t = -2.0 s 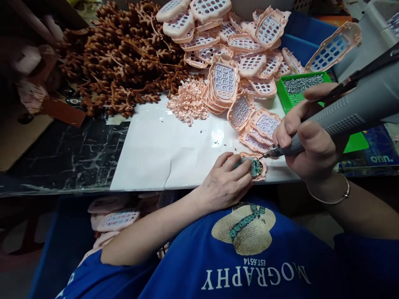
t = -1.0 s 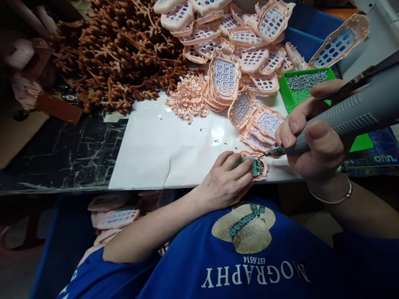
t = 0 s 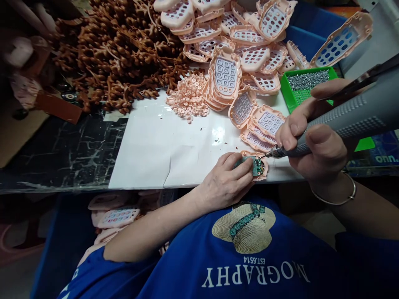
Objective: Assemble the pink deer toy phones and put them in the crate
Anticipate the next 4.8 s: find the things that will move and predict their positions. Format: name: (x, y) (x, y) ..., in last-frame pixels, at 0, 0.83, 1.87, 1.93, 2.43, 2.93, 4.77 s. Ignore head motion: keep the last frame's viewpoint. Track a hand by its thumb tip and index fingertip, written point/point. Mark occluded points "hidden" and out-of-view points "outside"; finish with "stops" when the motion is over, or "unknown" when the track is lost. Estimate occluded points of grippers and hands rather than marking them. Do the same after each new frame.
grey electric screwdriver: (349, 118) (340, 113) outside outside outside (353, 134) hidden
pink phone back shell with circuit board: (255, 167) (256, 167) (271, 162) (271, 161) (272, 162) (246, 175) (235, 173)
left hand: (253, 182)/(252, 174) (252, 182)/(253, 175) (243, 170)/(261, 161) (243, 170)/(261, 161) (245, 170)/(263, 161) (238, 154)/(240, 142) (232, 164)/(231, 154)
right hand: (306, 133)/(319, 94) (283, 132)/(294, 113) (383, 46)/outside (380, 47)/(398, 43) (387, 43)/outside unknown

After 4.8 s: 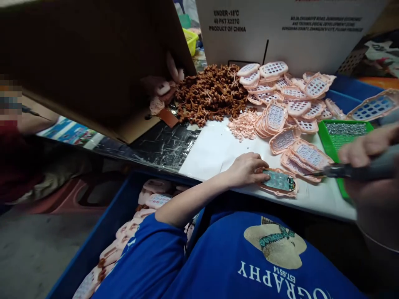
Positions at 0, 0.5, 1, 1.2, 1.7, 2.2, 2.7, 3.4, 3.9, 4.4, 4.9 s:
pink phone back shell with circuit board: (278, 182) (259, 170) (259, 170) (259, 170) (265, 177) (264, 176) (263, 176) (264, 177) (264, 179) (264, 179) (282, 164)
brown plastic antlers: hidden hidden (264, 150) (294, 179) (288, 183) (284, 179) (279, 182) (277, 185) (276, 186) (278, 169) (280, 147)
left hand: (269, 179)/(268, 171) (212, 114)/(215, 115) (258, 150)/(256, 150) (283, 184)/(285, 178) (266, 191)/(268, 175) (266, 190)/(267, 175) (265, 191)/(267, 176) (265, 191)/(267, 177) (265, 191)/(267, 178) (265, 190)/(267, 176) (276, 170)/(279, 148)

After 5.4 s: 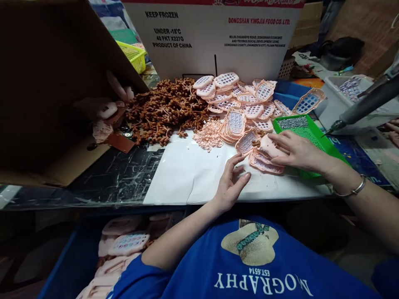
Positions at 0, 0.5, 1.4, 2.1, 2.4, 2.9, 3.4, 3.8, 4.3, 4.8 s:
pink phone back shell with circuit board: (272, 148) (268, 147) (256, 180) (261, 194) (261, 197) (263, 195) (259, 190) (257, 187) (248, 178) (253, 181)
brown plastic antlers: (256, 143) (252, 143) (242, 165) (253, 173) (255, 173) (257, 174) (262, 175) (260, 175) (227, 164) (247, 152)
left hand: (248, 174)/(246, 159) (248, 175)/(246, 161) (259, 192)/(263, 182) (252, 194)/(258, 179) (254, 190)/(259, 187) (253, 190)/(261, 179) (254, 193)/(255, 178) (252, 194)/(251, 178) (237, 180)/(232, 164) (261, 172)/(262, 167)
right hand: (272, 158)/(266, 136) (268, 157)/(261, 137) (254, 192)/(252, 163) (265, 181)/(267, 179) (264, 182)/(262, 177) (261, 185)/(261, 180) (266, 186)/(263, 173) (261, 186)/(262, 179) (257, 189)/(256, 178) unknown

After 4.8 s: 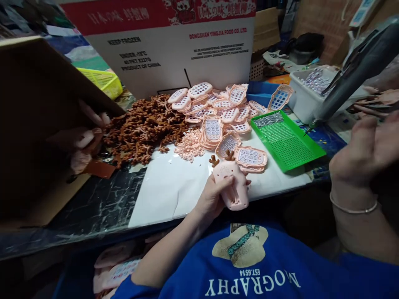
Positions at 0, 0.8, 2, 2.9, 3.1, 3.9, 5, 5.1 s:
grey electric screwdriver: (352, 75) (329, 82) (330, 123) (334, 108) (335, 104) (332, 87) (330, 108) (308, 129)
pink phone back shell with circuit board: (231, 185) (260, 187) (261, 186) (260, 188) (262, 188) (261, 190) stops
brown plastic antlers: (222, 158) (259, 161) (256, 160) (257, 161) (259, 161) (262, 163) stops
left hand: (236, 175)/(241, 169) (268, 176)/(265, 174) (267, 175)/(262, 170) (267, 175)/(261, 171) (269, 175)/(263, 170) (265, 180)/(264, 173) (269, 182)/(266, 172) (269, 182)/(266, 172)

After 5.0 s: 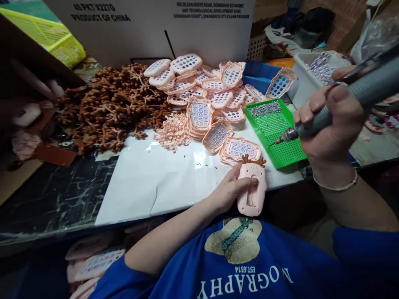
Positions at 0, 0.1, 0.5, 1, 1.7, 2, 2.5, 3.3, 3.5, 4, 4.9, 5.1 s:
grey electric screwdriver: (352, 101) (334, 128) (316, 128) (335, 107) (344, 76) (343, 75) (357, 89) (366, 94) (370, 96) (392, 66) (354, 72) (364, 83)
pink phone back shell with circuit board: (251, 189) (251, 190) (250, 191) (250, 193) (249, 187) (239, 173) (224, 157) (227, 161) (229, 159) (224, 149) (222, 154) (223, 154)
brown plastic antlers: (253, 160) (252, 161) (248, 160) (247, 161) (255, 158) (238, 145) (230, 141) (217, 135) (217, 131) (217, 121) (214, 126) (211, 129)
left hand: (258, 181)/(256, 170) (258, 181)/(256, 170) (258, 182)/(257, 167) (258, 182)/(256, 170) (255, 197)/(262, 184) (244, 182)/(251, 167) (230, 159)/(232, 147) (237, 161)/(232, 144) (240, 158)/(235, 144) (238, 154)/(230, 140) (230, 153)/(230, 145) (228, 151)/(229, 145)
right hand: (327, 87)/(321, 90) (324, 120)/(331, 100) (277, 146)/(283, 121) (258, 156)/(260, 145) (307, 89)/(315, 88) (304, 90)/(313, 90) (325, 80)/(330, 79) unknown

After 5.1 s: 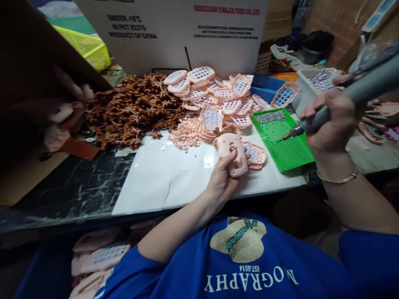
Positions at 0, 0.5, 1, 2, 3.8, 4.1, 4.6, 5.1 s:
grey electric screwdriver: (355, 98) (295, 134) (296, 153) hidden hidden hidden hidden hidden
pink phone back shell with circuit board: (232, 154) (230, 158) (229, 161) (198, 175) hidden hidden hidden hidden
brown plastic antlers: (223, 131) (220, 135) (221, 140) (207, 146) hidden hidden hidden hidden
left hand: (237, 151)/(238, 147) (237, 154)/(236, 149) (240, 155)/(235, 157) (187, 166)/(203, 170) unknown
right hand: (324, 93)/(335, 90) (261, 141)/(270, 128) (242, 173)/(258, 161) unknown

